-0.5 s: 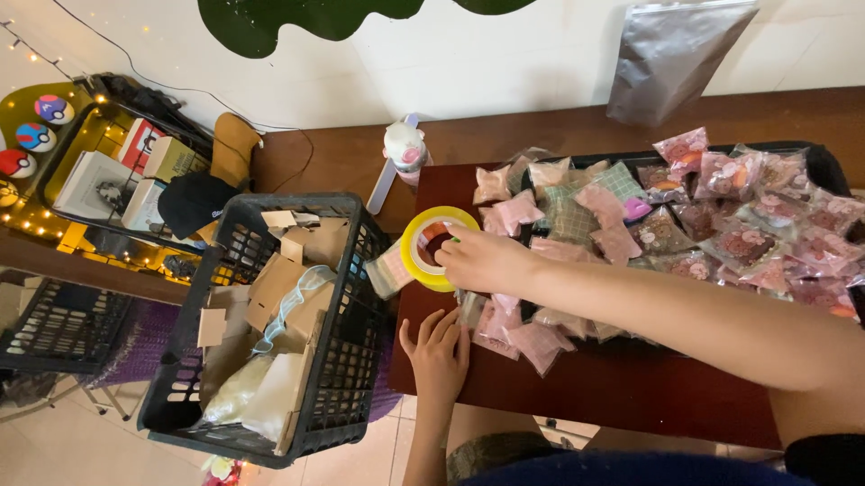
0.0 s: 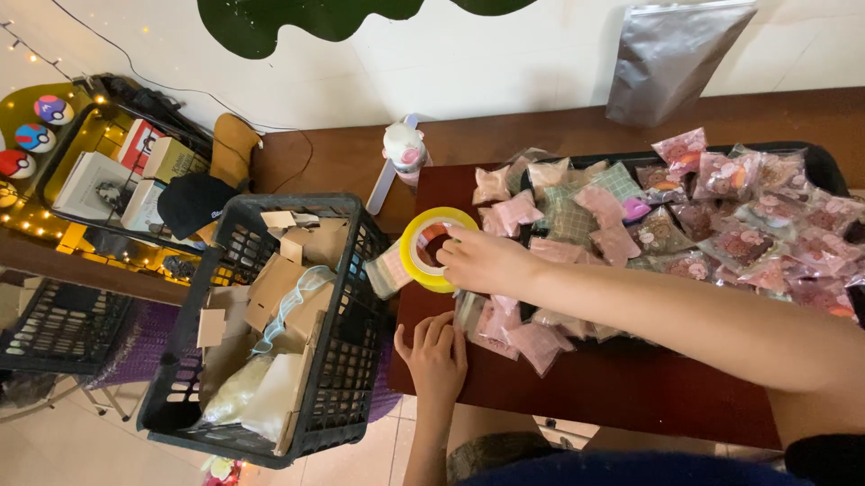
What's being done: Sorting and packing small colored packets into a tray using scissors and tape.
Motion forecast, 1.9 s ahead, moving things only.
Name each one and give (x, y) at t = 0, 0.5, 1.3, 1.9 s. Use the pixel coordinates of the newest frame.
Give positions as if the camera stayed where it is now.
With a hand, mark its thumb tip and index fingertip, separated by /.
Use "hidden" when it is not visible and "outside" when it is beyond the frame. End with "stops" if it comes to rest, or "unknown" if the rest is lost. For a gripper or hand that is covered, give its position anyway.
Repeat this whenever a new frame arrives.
green-handled scissors: hidden (478, 265) (454, 251) (442, 235)
left hand: (457, 328)/(454, 327) (442, 328)/(446, 333) (429, 342)/(433, 351) (425, 301)/(434, 308)
right hand: (471, 264)/(474, 265) (495, 272)/(465, 255) (472, 262)/(453, 239) (449, 262)/(455, 217)

